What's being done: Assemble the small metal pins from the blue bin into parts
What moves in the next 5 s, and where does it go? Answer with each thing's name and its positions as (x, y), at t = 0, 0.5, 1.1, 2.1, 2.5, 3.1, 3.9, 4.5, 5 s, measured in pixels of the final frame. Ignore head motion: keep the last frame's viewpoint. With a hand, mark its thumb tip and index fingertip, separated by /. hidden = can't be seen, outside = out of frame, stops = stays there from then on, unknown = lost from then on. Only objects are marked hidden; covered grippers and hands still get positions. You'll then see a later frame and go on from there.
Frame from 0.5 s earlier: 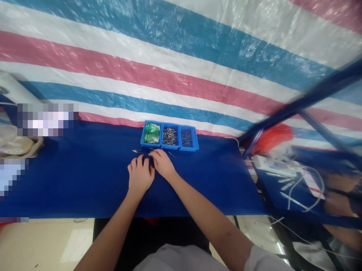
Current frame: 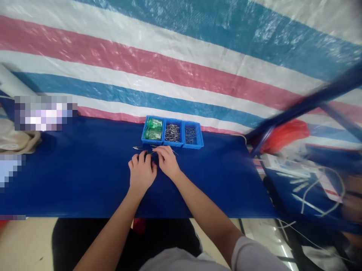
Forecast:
small silver metal pin: hidden (154, 152) (151, 157) (149, 158) stops
right hand: (160, 152)/(152, 150) (155, 153)/(154, 150) (152, 155)/(155, 152) (149, 159)/(154, 154) (148, 161)/(152, 155) (147, 160)/(151, 156) (148, 158)/(150, 156) (150, 158)/(149, 156) (150, 159)/(148, 160)

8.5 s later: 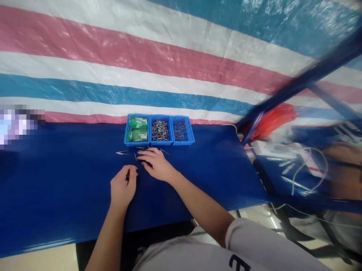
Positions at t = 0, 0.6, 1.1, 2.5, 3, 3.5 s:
small silver metal pin: (139, 157) (138, 160) (138, 162) (135, 166) stops
right hand: (143, 162)/(136, 159) (143, 162)/(137, 162) (139, 163)/(135, 158) (136, 168)/(136, 164) stops

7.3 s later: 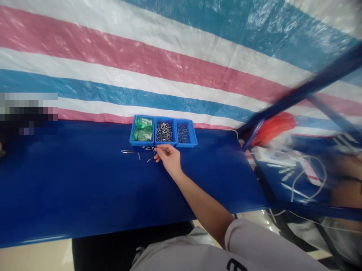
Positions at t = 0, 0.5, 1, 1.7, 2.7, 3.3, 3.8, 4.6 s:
right hand: (157, 147)/(158, 147) (155, 155)/(149, 153) (152, 159)/(147, 159) (152, 157)/(146, 158) (145, 162)/(141, 162) (147, 159)/(143, 150) (144, 159)/(146, 154) (144, 161)/(144, 159)

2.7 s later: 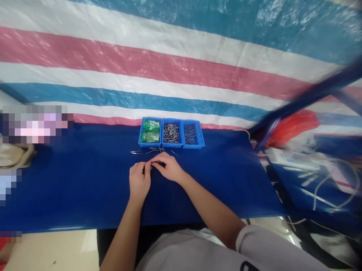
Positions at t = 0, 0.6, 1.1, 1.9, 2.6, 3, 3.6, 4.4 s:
left hand: (149, 164)/(151, 169) (153, 167)/(153, 162) (153, 167)/(152, 165) (149, 165)/(148, 164) (146, 165)/(149, 168) (148, 165)/(147, 163) (147, 165)/(147, 164) (152, 168)/(150, 163)
right hand: (153, 164)/(150, 164) (155, 162)/(151, 153) (152, 162)/(154, 156) (152, 163)/(152, 161) stops

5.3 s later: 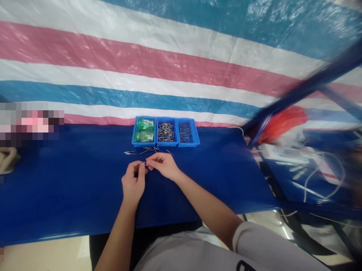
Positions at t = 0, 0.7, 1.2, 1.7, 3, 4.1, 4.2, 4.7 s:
small silver metal pin: (145, 163) (158, 143) hidden hidden hidden hidden hidden hidden
small silver metal pin: hidden hidden hidden (153, 153) (147, 159) stops
right hand: (146, 162)/(146, 161) (161, 145)/(161, 144) (159, 147)/(158, 142) (157, 156)/(151, 157) (148, 163)/(144, 156) (148, 161)/(149, 156) stops

